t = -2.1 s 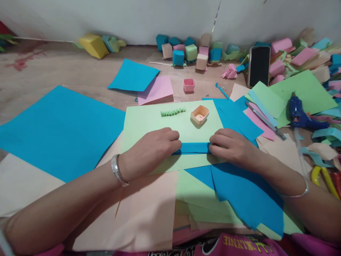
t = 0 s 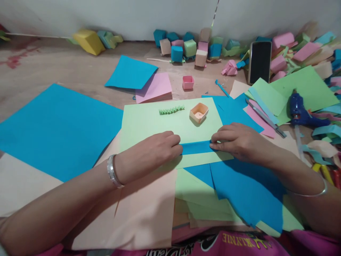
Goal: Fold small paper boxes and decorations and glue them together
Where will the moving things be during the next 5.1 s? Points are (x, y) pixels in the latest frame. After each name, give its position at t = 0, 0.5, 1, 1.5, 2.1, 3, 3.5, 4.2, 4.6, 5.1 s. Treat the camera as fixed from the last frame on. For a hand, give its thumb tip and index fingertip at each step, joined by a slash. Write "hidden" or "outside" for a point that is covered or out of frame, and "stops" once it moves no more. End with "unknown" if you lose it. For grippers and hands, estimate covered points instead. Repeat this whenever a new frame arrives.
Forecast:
left hand: (172, 152)/(170, 160) (165, 150)/(171, 161) (165, 140)/(170, 145) (166, 142)/(168, 150) (168, 146)/(165, 150) (186, 151)/(187, 150) (189, 151)/(188, 151) (187, 146)/(192, 145) (185, 146)/(192, 140) (188, 146)/(189, 143)
right hand: (218, 147)/(211, 148) (216, 149)/(210, 150) (216, 149)/(212, 149) (216, 149)/(212, 149) (217, 150)/(211, 151) (217, 147)/(214, 150) (209, 151)/(213, 154) (212, 147)/(202, 141) (212, 150)/(210, 151) (214, 145)/(211, 146)

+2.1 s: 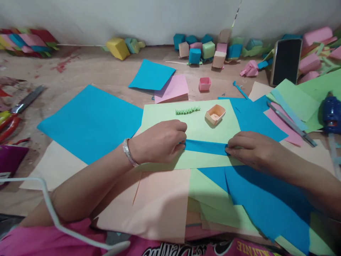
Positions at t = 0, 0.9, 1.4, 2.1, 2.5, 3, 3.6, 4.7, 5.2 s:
folded blue paper strip: (205, 146) (212, 147) (212, 148) (211, 144) (211, 144) (211, 144) (212, 144) (209, 144) (209, 143)
left hand: (184, 145)/(180, 148) (201, 151)/(201, 150) (204, 151)/(202, 151) (203, 146)/(207, 146) (200, 146)/(207, 141) (203, 146)/(204, 144) (208, 163)/(210, 140) (197, 150)/(190, 147) (196, 147)/(200, 139)
right hand: (234, 153)/(226, 153) (233, 150)/(230, 152) (225, 153)/(229, 156) (228, 149)/(218, 142) (228, 152)/(226, 153) (231, 147)/(226, 148) (224, 149)/(217, 142) (234, 151)/(225, 142) (227, 145)/(221, 138)

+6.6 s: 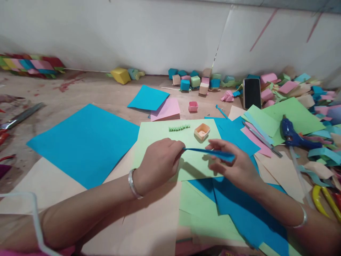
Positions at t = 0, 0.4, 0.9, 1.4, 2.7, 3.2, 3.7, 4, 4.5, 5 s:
folded blue paper strip: (207, 151) (200, 154) (199, 151) (196, 165) (198, 163) (198, 165) (198, 165) (196, 164) stops
left hand: (181, 151)/(179, 157) (185, 154)/(188, 149) (187, 158)/(191, 151) (189, 164)/(193, 163) (184, 161)/(185, 163) (185, 161)/(182, 165) (185, 162)/(183, 166) (178, 155)/(179, 158) (179, 154)/(178, 161) (179, 159)/(175, 162)
right hand: (209, 164)/(209, 142) (222, 152)/(211, 152) (225, 147)/(213, 142) (211, 162)/(205, 159) (213, 158)/(212, 162) (212, 162)/(213, 166) (212, 162)/(214, 165) (213, 162)/(215, 166) (213, 161)/(216, 166) (216, 163)/(218, 168)

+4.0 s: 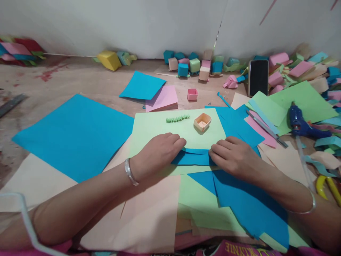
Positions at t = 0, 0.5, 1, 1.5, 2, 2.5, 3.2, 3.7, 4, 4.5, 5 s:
left hand: (176, 148)/(177, 151) (176, 148)/(176, 154) (177, 152)/(173, 155) (183, 161)/(181, 163) (189, 159)/(196, 153) (183, 160)/(181, 164) (173, 156)/(174, 163) (155, 152)/(157, 163) (176, 145)/(175, 146) (169, 155)/(181, 151) (176, 152)/(178, 146)
right hand: (214, 154)/(216, 159) (214, 154)/(216, 159) (216, 155)/(218, 160) (225, 163)/(221, 168) (225, 165)/(221, 169) (225, 160)/(218, 160) (224, 160)/(221, 157) (225, 161)/(219, 155) (224, 160)/(216, 149) stops

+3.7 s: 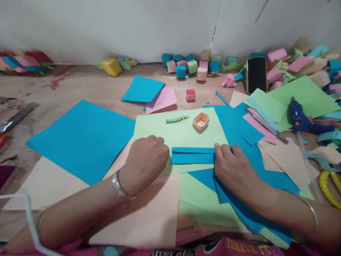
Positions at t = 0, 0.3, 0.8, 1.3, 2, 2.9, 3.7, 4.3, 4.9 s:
left hand: (155, 152)/(158, 162) (176, 144)/(175, 146) (169, 155)/(181, 150) (176, 151)/(177, 146) (175, 148)/(176, 147) (187, 145)/(181, 153) (175, 148)/(173, 151) (193, 166)/(191, 157) (189, 158)/(184, 161)
right hand: (225, 159)/(219, 153) (223, 158)/(215, 147) (223, 158)/(214, 148) (222, 158)/(214, 148) (223, 158)/(214, 148) (223, 159)/(214, 148) (224, 159)/(214, 148) (224, 158)/(216, 151) (220, 156)/(219, 163)

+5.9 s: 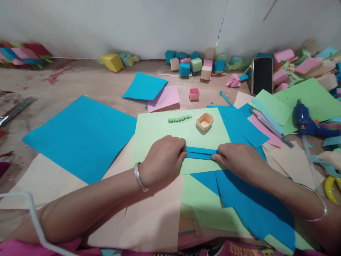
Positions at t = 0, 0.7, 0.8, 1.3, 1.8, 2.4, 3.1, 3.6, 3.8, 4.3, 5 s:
folded blue paper strip: (200, 154) (200, 152) (199, 152) (200, 153) (201, 153) (202, 152) (199, 150) (200, 155) (201, 158) (202, 164) (201, 149)
left hand: (185, 153)/(182, 156) (185, 156)/(186, 161) (185, 160)/(189, 162) (174, 166)/(173, 172) (189, 157)/(183, 159) (186, 156)/(186, 157) (187, 147)/(185, 149) (192, 157)/(186, 157) (200, 162)/(191, 163) (198, 167)/(193, 170) (184, 151)/(182, 157)
right hand: (215, 156)/(224, 158) (210, 162)/(210, 166) (208, 164)/(209, 167) (231, 169)/(229, 175) (228, 162)/(226, 172) (224, 155)/(224, 162) (215, 151)/(221, 152) (214, 153)/(218, 157) (213, 156)/(210, 159) (213, 163)/(214, 169) (222, 149)/(227, 156)

